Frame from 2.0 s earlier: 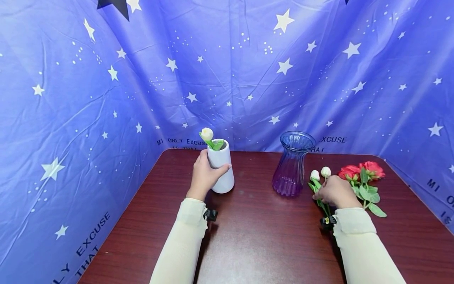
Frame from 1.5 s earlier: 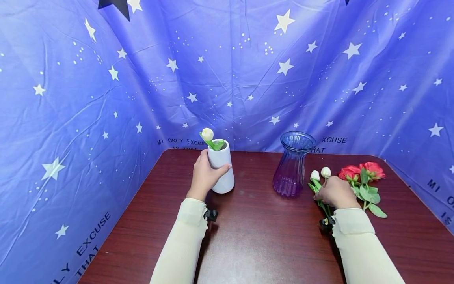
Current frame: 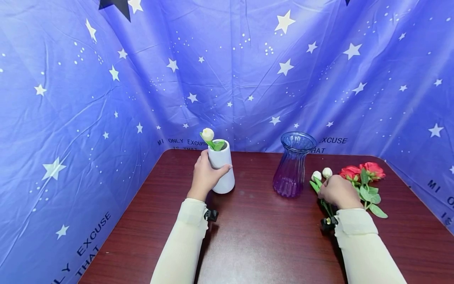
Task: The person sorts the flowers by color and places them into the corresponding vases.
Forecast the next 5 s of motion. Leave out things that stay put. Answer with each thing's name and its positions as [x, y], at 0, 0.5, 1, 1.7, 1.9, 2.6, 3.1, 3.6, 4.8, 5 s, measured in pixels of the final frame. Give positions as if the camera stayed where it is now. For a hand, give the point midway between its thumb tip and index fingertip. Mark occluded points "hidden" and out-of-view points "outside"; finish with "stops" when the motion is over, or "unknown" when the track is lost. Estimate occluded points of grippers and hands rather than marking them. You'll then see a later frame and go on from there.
white tulip: [327, 180] [327, 180] [324, 180] [322, 178] [323, 176] [324, 172] [326, 167] [328, 163] [330, 158] [330, 158]
right hand: [331, 196] [333, 193] [331, 191] [332, 182] [332, 179] [332, 175] [335, 171] [337, 167] [339, 162] [340, 162]

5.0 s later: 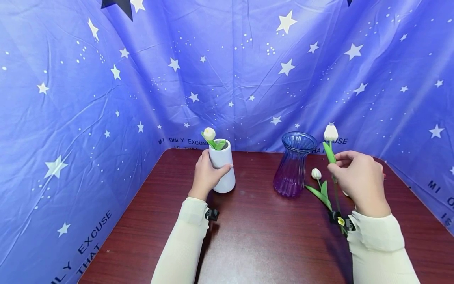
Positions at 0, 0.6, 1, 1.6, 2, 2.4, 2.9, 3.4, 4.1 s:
white tulip: [331, 158] [326, 156] [322, 156] [319, 154] [311, 152] [310, 149] [307, 145] [304, 142] [299, 139]
right hand: [341, 162] [337, 162] [333, 162] [328, 159] [320, 158] [318, 154] [315, 150] [312, 147] [305, 143]

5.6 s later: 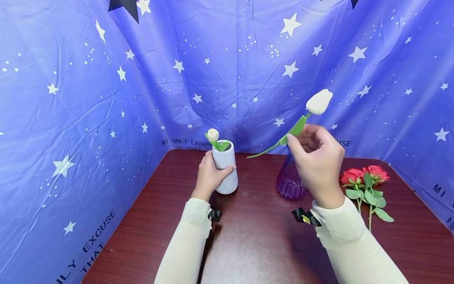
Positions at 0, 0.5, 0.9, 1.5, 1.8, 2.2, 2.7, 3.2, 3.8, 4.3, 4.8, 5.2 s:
white tulip: [295, 130] [294, 124] [291, 120] [283, 117] [278, 118] [270, 121] [258, 129] [252, 128] [242, 127] [239, 129] [239, 132] [239, 134]
right hand: [299, 133] [297, 126] [295, 122] [286, 120] [281, 120] [273, 125] [262, 132] [257, 130] [247, 130] [244, 133] [241, 138] [241, 141]

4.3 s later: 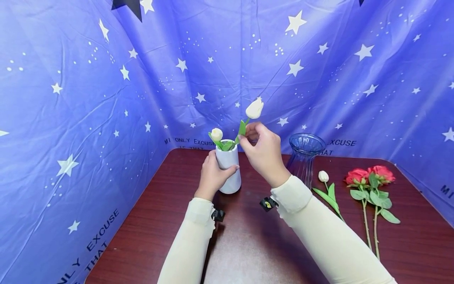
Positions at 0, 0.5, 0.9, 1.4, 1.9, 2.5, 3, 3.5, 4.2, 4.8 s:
white tulip: [243, 129] [243, 131] [242, 134] [240, 136] [235, 139] [233, 141] [225, 145] stops
right hand: [248, 133] [245, 138] [244, 141] [242, 143] [237, 147] [234, 148] [231, 151] [235, 152] [245, 158] [249, 159]

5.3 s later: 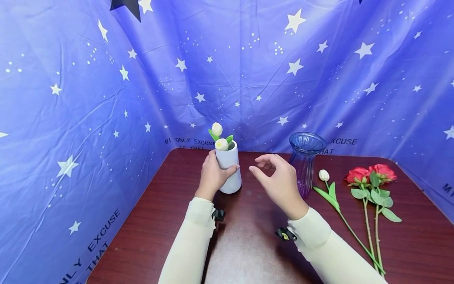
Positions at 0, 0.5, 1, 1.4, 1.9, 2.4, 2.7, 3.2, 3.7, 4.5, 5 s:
right hand: [259, 164] [270, 173] [288, 178] [302, 174] [315, 171] [335, 168] [342, 167] [339, 175] [341, 188] [342, 195] [342, 201]

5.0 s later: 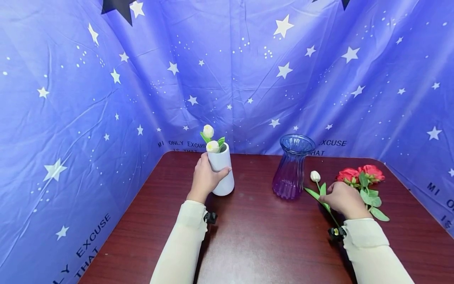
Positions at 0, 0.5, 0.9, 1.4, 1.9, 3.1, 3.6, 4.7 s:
white tulip: [324, 203] [324, 203] [324, 202] [324, 201] [324, 200] [327, 197] [329, 195] [331, 187]
right hand: [332, 201] [331, 203] [332, 203] [333, 206] [334, 205] [335, 200] [335, 193] [336, 181]

